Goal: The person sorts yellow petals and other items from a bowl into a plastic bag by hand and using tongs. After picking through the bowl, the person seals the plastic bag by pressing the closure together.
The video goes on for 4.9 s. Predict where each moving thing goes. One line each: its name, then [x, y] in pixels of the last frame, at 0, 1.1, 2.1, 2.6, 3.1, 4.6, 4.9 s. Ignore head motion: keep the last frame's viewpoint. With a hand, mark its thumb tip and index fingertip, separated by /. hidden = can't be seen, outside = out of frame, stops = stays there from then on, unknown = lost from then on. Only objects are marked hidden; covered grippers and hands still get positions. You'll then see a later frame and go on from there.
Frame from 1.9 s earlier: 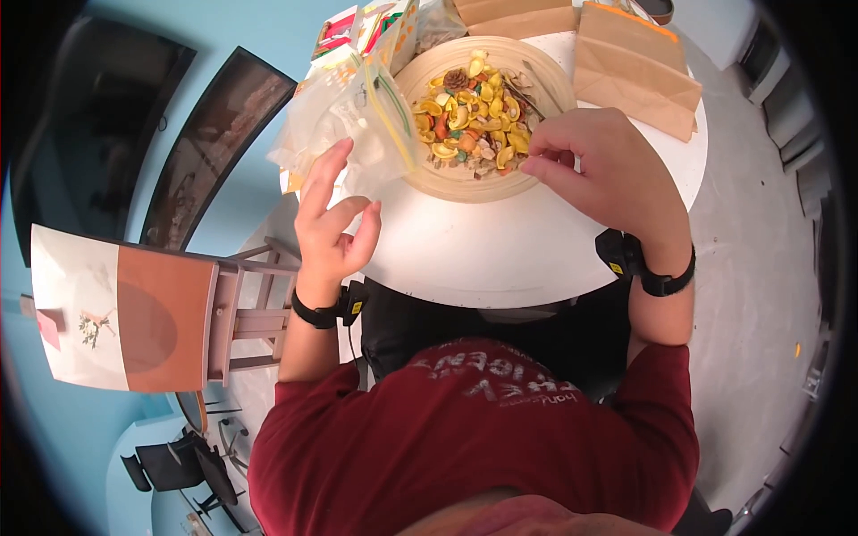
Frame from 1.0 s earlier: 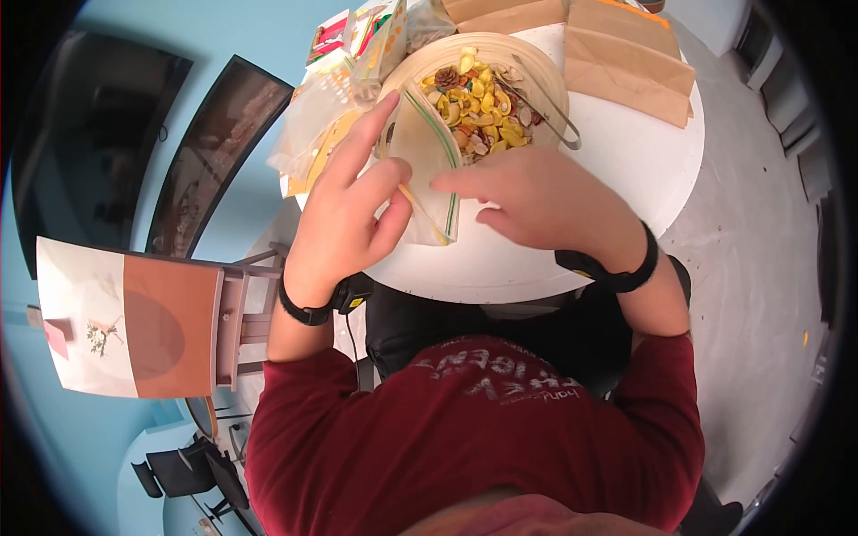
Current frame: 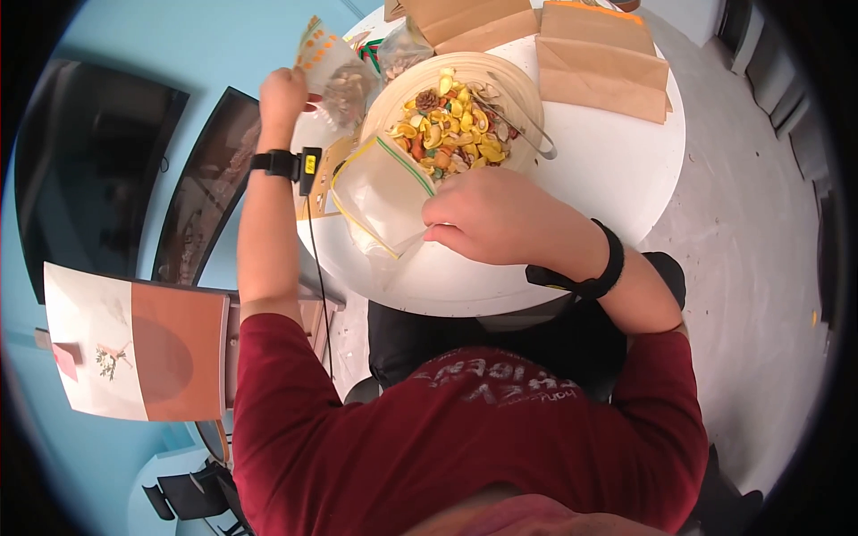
clear zip bag with green seal: [382, 201] [375, 209] [373, 172] [371, 175] [364, 135] [369, 119] [374, 122]
metal tongs: [517, 117] [517, 117] [516, 100] [522, 95] [518, 92] [503, 87] [505, 87]
clear pouch with orange pattern: [334, 71] [366, 68] stops
left hand: [303, 68]/[307, 85] [301, 191]/[320, 130] [357, 169]/[340, 128] [360, 200]/[355, 172] [342, 151]/[334, 117] [360, 132]/[357, 137] [368, 135]/[363, 137]
right hand: [438, 231]/[453, 230] [434, 209]/[440, 203] [532, 120]/[548, 116] [539, 109]/[555, 102] [546, 103]/[559, 97] [523, 99]/[539, 97] [524, 97]/[536, 94]

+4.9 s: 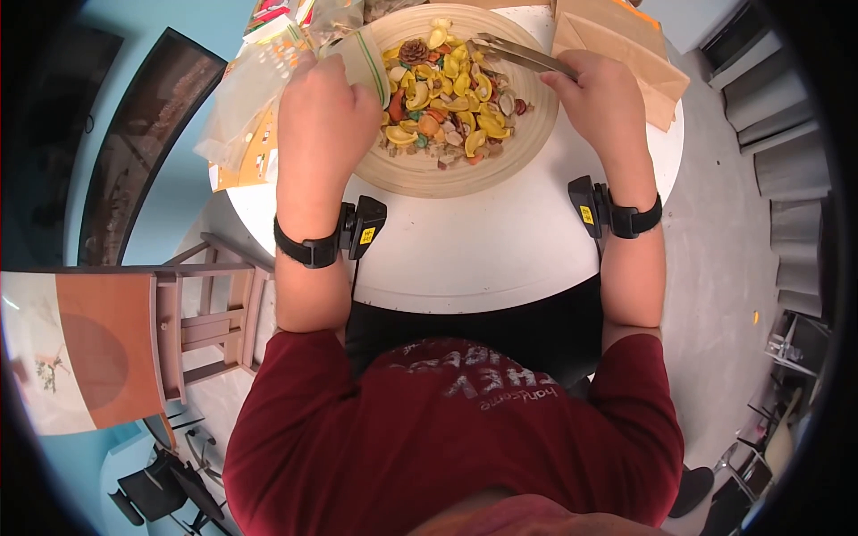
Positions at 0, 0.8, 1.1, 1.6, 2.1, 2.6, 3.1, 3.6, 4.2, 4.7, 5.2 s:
metal tongs: [526, 56] [538, 58] [531, 70] [529, 72] [537, 61] [473, 64] [542, 86] [531, 93] [514, 47] [537, 69] [513, 67]
left hand: [347, 84]/[338, 86] [344, 70]/[334, 42] [345, 69]/[337, 46] [352, 69]/[344, 51] [355, 69]/[347, 42] [343, 66]/[338, 38] [345, 66]/[334, 41] [351, 64]/[338, 37] [349, 67]/[344, 41] [336, 65]/[326, 37] [343, 65]/[334, 35]
right hand: [548, 73]/[559, 72] [558, 73]/[575, 73] [550, 90]/[566, 90] [550, 94]/[571, 97] [557, 81]/[578, 88] [503, 85]/[517, 69] [559, 103]/[584, 101] [554, 117]/[569, 111] [532, 86]/[553, 85] [553, 91]/[573, 94] [533, 90]/[549, 91]

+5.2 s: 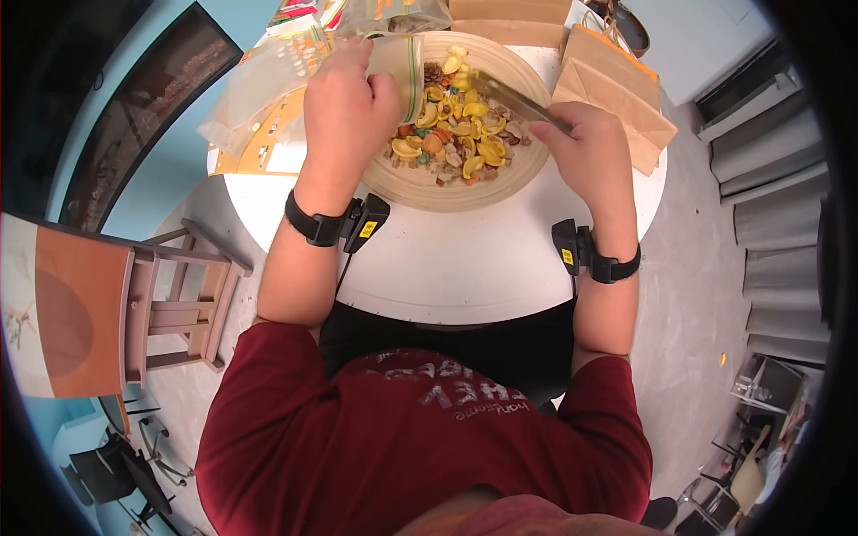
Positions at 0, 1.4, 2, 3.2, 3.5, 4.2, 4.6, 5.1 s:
clear zip bag with green seal: [394, 68] [392, 67] [359, 41] [388, 55] [395, 61] [402, 67] stops
metal tongs: [520, 102] [535, 49] [522, 110] [571, 125] [568, 140] [511, 86] [531, 106] [545, 95]
yellow dried petal: [479, 80] outside [379, 76] hidden hidden hidden hidden hidden
left hand: [372, 74]/[368, 44] [370, 72]/[365, 41] [341, 65]/[316, 26] [359, 71]/[358, 37] [363, 74]/[366, 42] [372, 77]/[376, 45] stops
right hand: [536, 125]/[549, 128] [541, 101]/[551, 93] [535, 128]/[551, 134] [593, 145]/[604, 132] [596, 163]/[603, 152] [536, 115]/[549, 104] [551, 126]/[564, 125] [564, 116]/[574, 110]

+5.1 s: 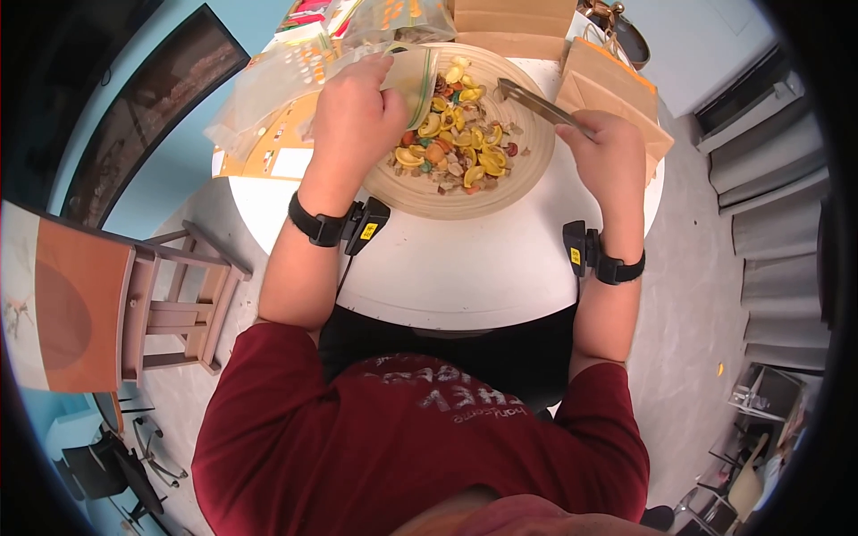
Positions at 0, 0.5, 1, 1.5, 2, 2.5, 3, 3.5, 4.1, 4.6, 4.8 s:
clear zip bag with green seal: [409, 80] [403, 77] [360, 48] [356, 47] [365, 53] [358, 44] [358, 48] [348, 41] [396, 62] [401, 66] [404, 68]
metal tongs: [544, 107] [532, 95] [509, 106] [468, 96] [520, 29] [509, 27] [535, 25] [497, 123] stops
small brown pine cone: [441, 86] [441, 86] [441, 86] [422, 85] outside hidden hidden hidden hidden hidden hidden
left hand: [382, 88]/[389, 56] [375, 86]/[375, 55] [335, 73]/[324, 37] [336, 71]/[320, 37] [343, 72]/[330, 39] [333, 70]/[324, 32] [327, 72]/[315, 36] [318, 68]/[306, 31] [366, 80]/[371, 51] [373, 84]/[378, 58] [374, 84]/[379, 57]
right hand: [562, 127]/[572, 122] [547, 121]/[561, 117] [527, 128]/[543, 124] [480, 117]/[507, 127] [537, 69]/[550, 67] [533, 78]/[541, 72] [546, 78]/[542, 71] [515, 150]/[530, 146] [518, 150]/[527, 148] stops

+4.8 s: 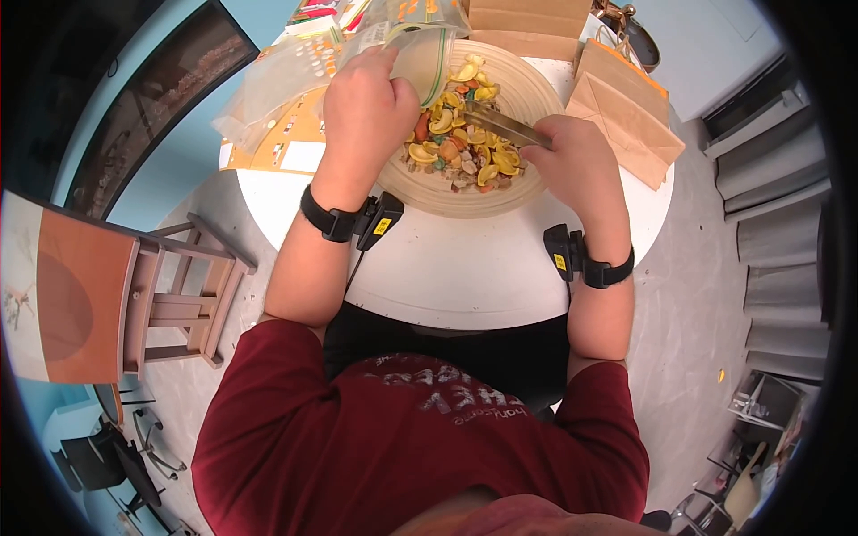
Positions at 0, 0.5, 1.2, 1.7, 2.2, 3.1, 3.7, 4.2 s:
metal tongs: [509, 126] [519, 110] [519, 114] [513, 121] [507, 129] [514, 120] [508, 131] [504, 130]

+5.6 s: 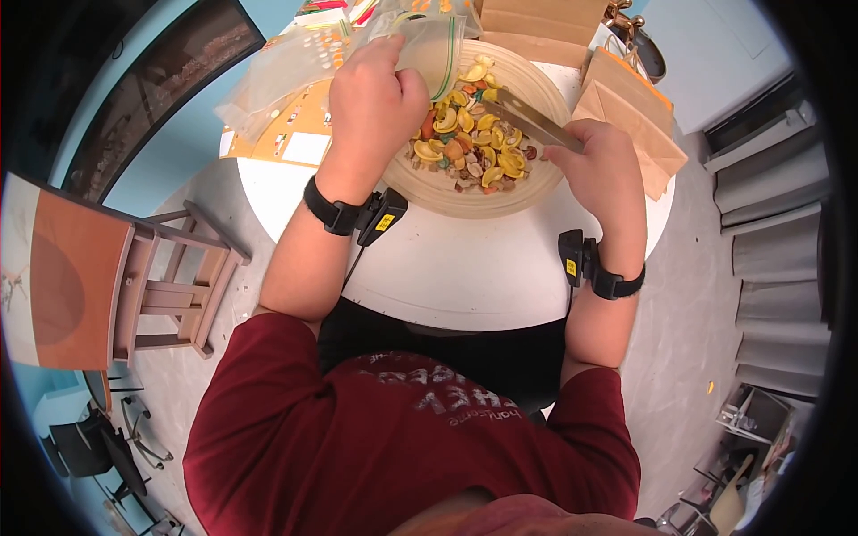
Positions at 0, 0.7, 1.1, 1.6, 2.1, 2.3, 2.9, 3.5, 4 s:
metal tongs: [534, 121] [518, 177] [510, 89] [507, 158] [499, 169] [513, 156] [527, 134] [509, 166] [513, 163]
right hand: [551, 150]/[566, 149] [551, 199]/[554, 180] [537, 137]/[548, 120] [533, 181]/[537, 164] [528, 186]/[535, 177] [544, 179]/[548, 165] [550, 162]/[553, 146] [543, 188]/[546, 177] [545, 185]/[550, 173]

